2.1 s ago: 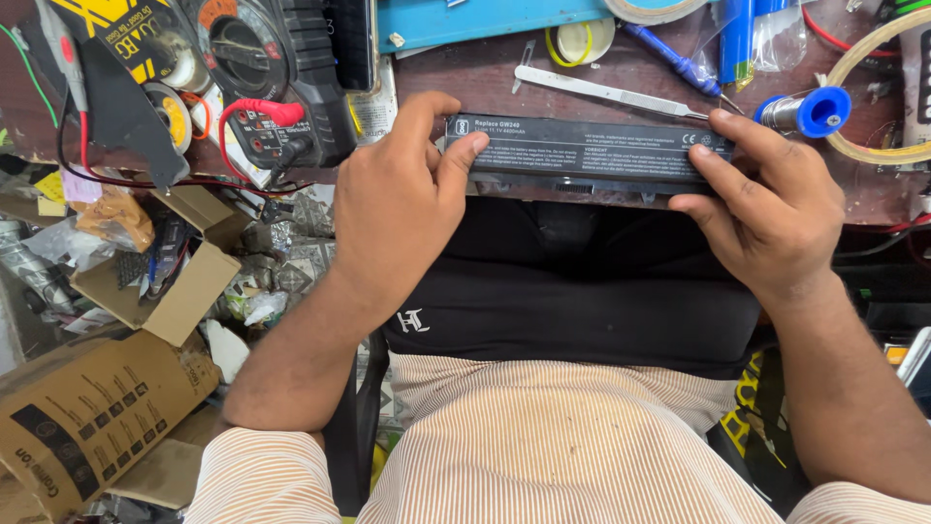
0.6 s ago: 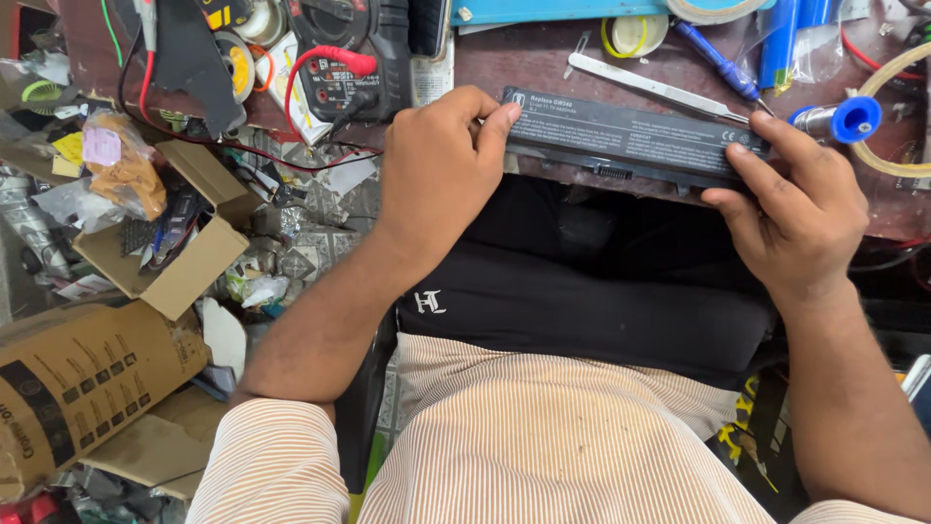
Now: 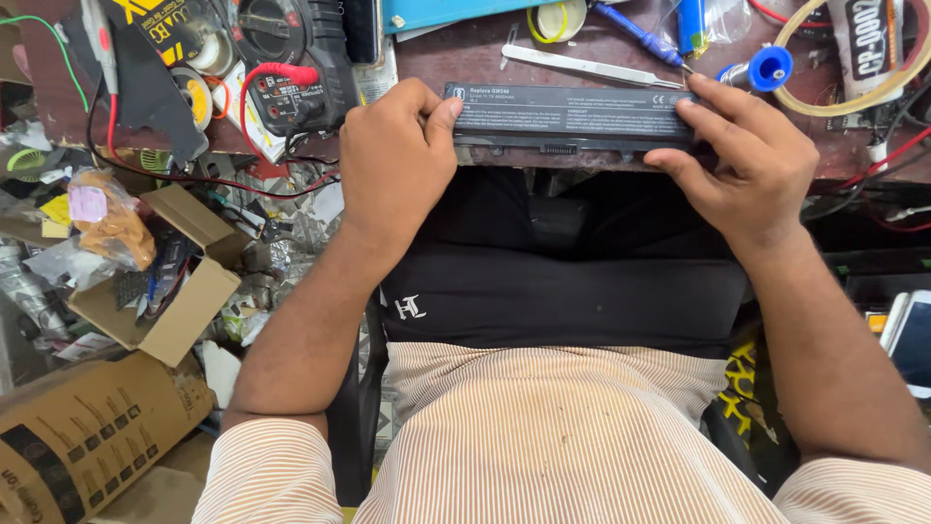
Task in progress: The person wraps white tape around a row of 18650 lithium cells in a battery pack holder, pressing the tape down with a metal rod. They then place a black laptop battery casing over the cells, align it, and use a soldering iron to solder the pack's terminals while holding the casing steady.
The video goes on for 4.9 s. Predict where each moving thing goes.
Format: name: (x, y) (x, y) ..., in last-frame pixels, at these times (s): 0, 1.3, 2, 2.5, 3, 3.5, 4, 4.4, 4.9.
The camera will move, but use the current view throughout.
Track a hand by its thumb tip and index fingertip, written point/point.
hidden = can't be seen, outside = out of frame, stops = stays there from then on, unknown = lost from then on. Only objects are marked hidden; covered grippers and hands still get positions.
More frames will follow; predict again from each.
black laptop battery pack: (567, 118) (583, 124) (584, 136) (670, 226) (580, 208) (498, 122) (581, 109) (590, 119) (604, 139)
left hand: (457, 97)/(436, 120) (559, 138)/(552, 86) (649, 181)/(649, 98) (672, 243)/(663, 169) (563, 235)/(592, 155) (429, 152)/(472, 85) (562, 138)/(557, 86) (551, 126)/(534, 98) (598, 160)/(581, 117)
right hand: (648, 153)/(687, 104) (646, 165)/(670, 122) (667, 173)/(710, 96) (653, 251)/(725, 196) (556, 202)/(612, 155) (514, 152)/(546, 100) (615, 129)/(607, 91) (622, 146)/(648, 96) (634, 155)/(655, 125)

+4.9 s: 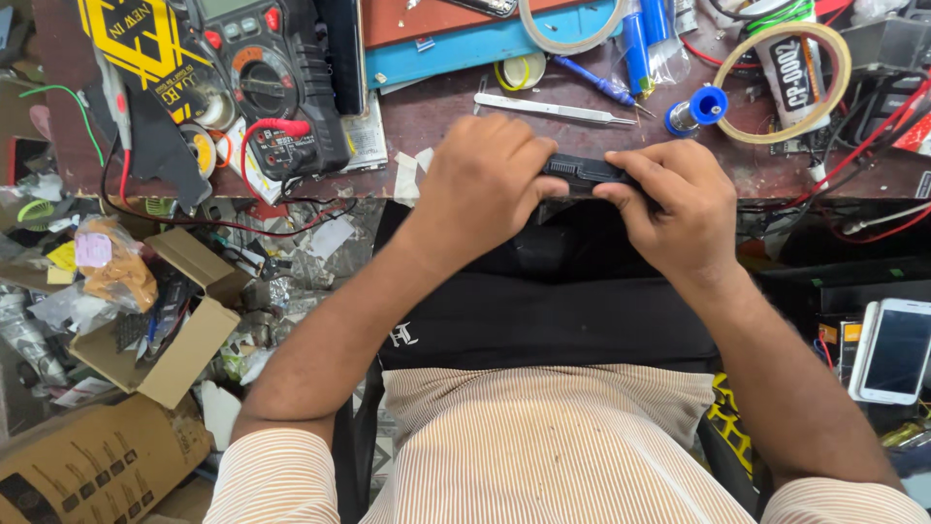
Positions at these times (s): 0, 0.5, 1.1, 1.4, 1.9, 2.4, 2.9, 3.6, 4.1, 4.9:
black laptop battery pack: (570, 170) (571, 168) (601, 190) (627, 234) (599, 203) (589, 213) (551, 183) (585, 169) (578, 172) (534, 179)
left hand: (565, 189)/(547, 152) (562, 175)/(534, 154) (563, 192)/(539, 158) (592, 219)/(590, 179) (578, 226)/(560, 166) (442, 200)/(458, 148) (346, 161)/(372, 100) (480, 114)/(489, 127) (469, 114)/(483, 130) (599, 207)/(587, 159)
right hand: (600, 183)/(615, 156) (616, 192)/(650, 143) (642, 232)/(690, 168) (631, 267)/(687, 222) (601, 222)/(637, 163) (641, 250)/(690, 197) (661, 245)/(714, 179) (708, 143)/(688, 137) (722, 152)/(664, 145) (644, 160)/(598, 164)

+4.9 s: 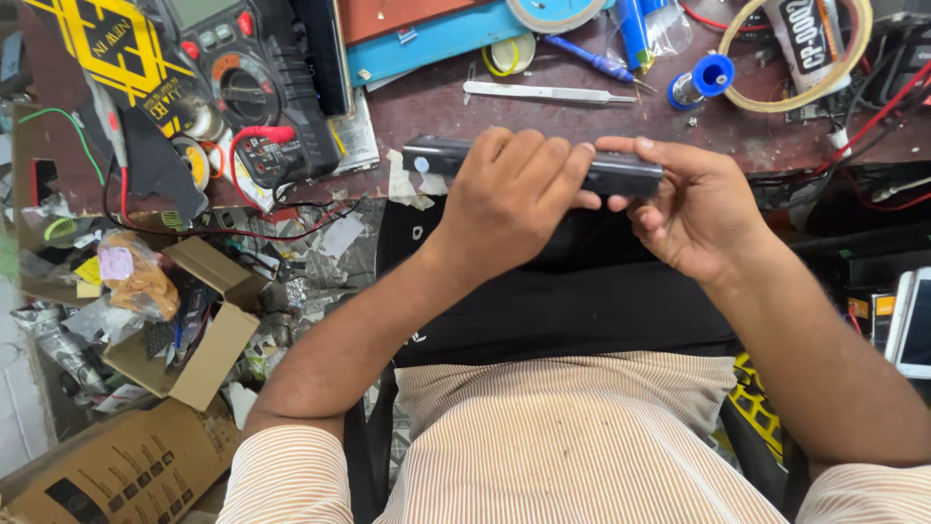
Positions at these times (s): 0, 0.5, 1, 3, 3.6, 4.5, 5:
black laptop battery pack: (532, 166) (512, 156) (511, 155) (496, 149) (500, 141) (511, 149) (512, 151)
corded soldering iron: hidden hidden hidden hidden outside (686, 212) (665, 238)
left hand: (602, 192)/(586, 142) (582, 167)/(565, 128) (592, 160)/(581, 133) (575, 153)/(561, 131) (582, 147)/(565, 122) (590, 153)/(576, 130) (594, 154)/(577, 130)
right hand: (649, 137)/(601, 145) (601, 177)/(619, 132) (597, 170)/(621, 147) outside outside (669, 196)/(684, 185) (630, 206)/(658, 213)

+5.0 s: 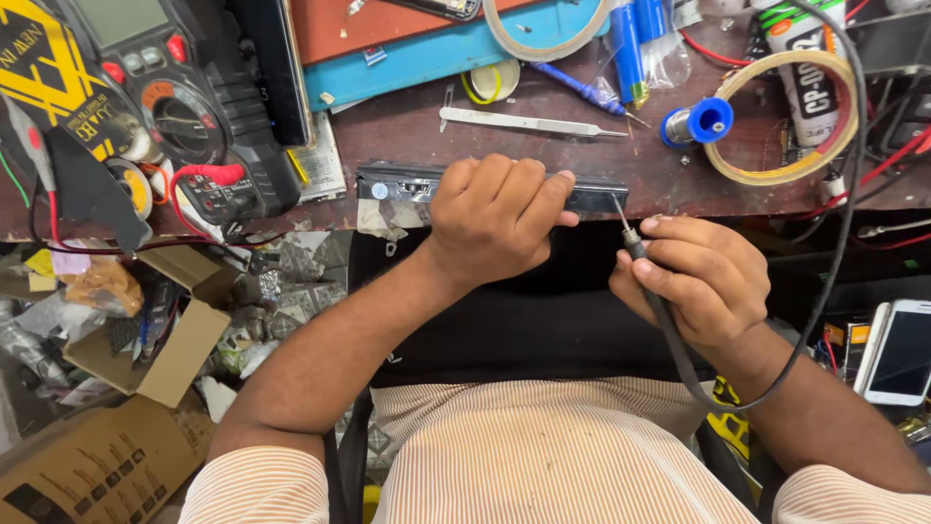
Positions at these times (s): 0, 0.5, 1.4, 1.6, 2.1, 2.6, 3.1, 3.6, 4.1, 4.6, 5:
corded soldering iron: (650, 288) (645, 288) (630, 280) (625, 279) (623, 281) (624, 280) (623, 284) (621, 281) (622, 280) (627, 283) (672, 274)
right hand: (615, 249)/(644, 264) (610, 259)/(639, 267) (599, 244)/(623, 264) (594, 243)/(616, 263) (593, 247)/(616, 267) (592, 246)/(615, 265) (591, 250)/(614, 271) (588, 248)/(614, 270) (592, 248)/(616, 269) (598, 248)/(623, 270) (639, 232)/(669, 243)

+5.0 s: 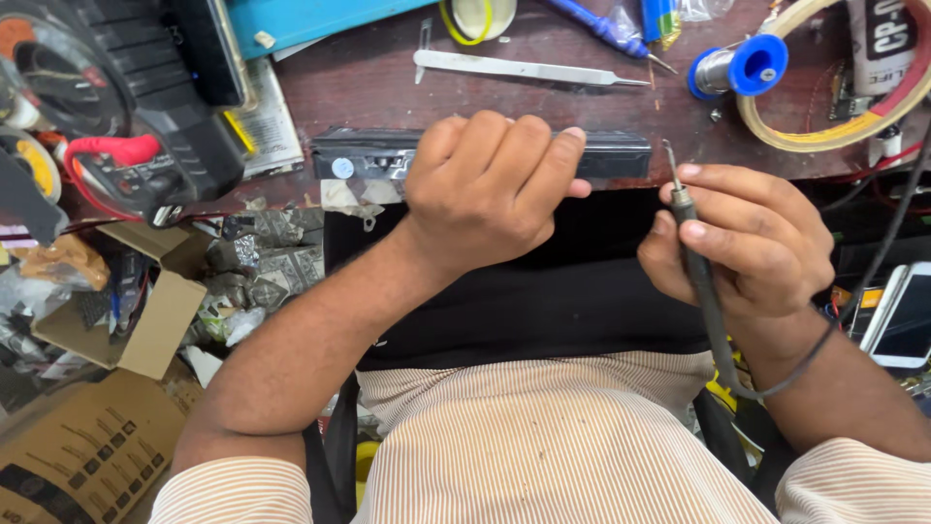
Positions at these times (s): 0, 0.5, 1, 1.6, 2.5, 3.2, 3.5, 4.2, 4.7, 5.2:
black laptop battery pack: (482, 156) (479, 158) (478, 157) (478, 157) (481, 155) (480, 155) (480, 156) (478, 155) (479, 154) (506, 145)
corded soldering iron: (694, 250) (672, 250) (665, 250) (668, 251) (707, 234) (702, 214) (689, 197) (698, 192) (693, 195) (713, 180)
left hand: (582, 166)/(568, 121) (580, 167)/(564, 123) (581, 166)/(562, 122) (580, 165)/(562, 121) (580, 166)/(562, 121) (580, 165)/(565, 121) (582, 167)/(565, 121) (581, 166)/(563, 120) (578, 172)/(564, 115) (523, 177)/(504, 124)
right hand: (655, 199)/(695, 216) (636, 205)/(673, 227) (626, 208)/(661, 229) (633, 208)/(667, 230) (667, 185)/(689, 198) (620, 189)/(683, 179) (613, 173)/(671, 158) (612, 184)/(685, 145) (620, 173)/(678, 146) (643, 155)/(705, 130)

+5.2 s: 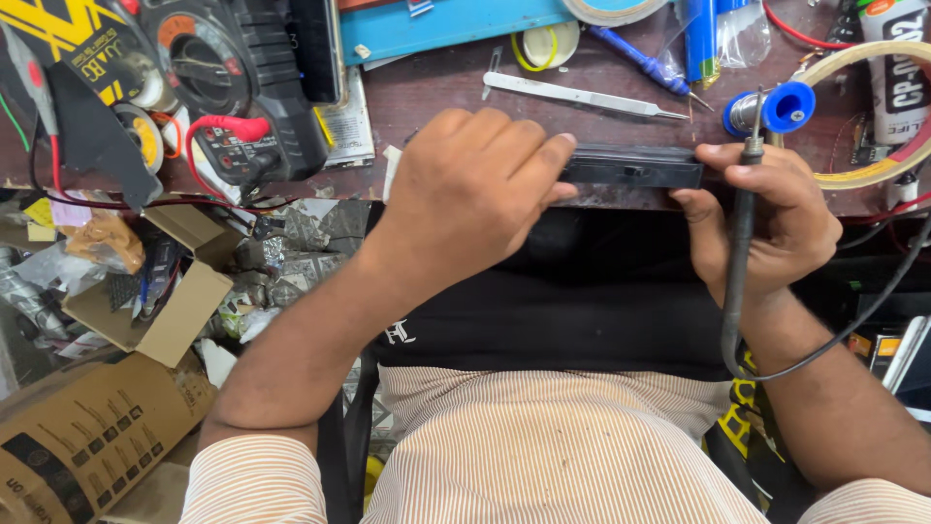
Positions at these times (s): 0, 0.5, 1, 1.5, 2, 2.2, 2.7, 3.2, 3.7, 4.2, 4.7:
corded soldering iron: (743, 211) (747, 214) (745, 216) (660, 264) (638, 264) (638, 264) (637, 265) (643, 265) (640, 266) (643, 267) (688, 264)
left hand: (572, 190)/(560, 142) (592, 182)/(578, 142) (595, 166)/(583, 132) (599, 165)/(582, 142) stops
right hand: (678, 185)/(739, 165) (690, 181)/(743, 164) (692, 180)/(738, 164) (644, 223)/(663, 229) (621, 223)/(638, 236) (621, 223)/(638, 236) (623, 224)/(637, 239) (631, 225)/(643, 241) (626, 227)/(638, 239) (628, 224)/(642, 239) (657, 228)/(686, 232)

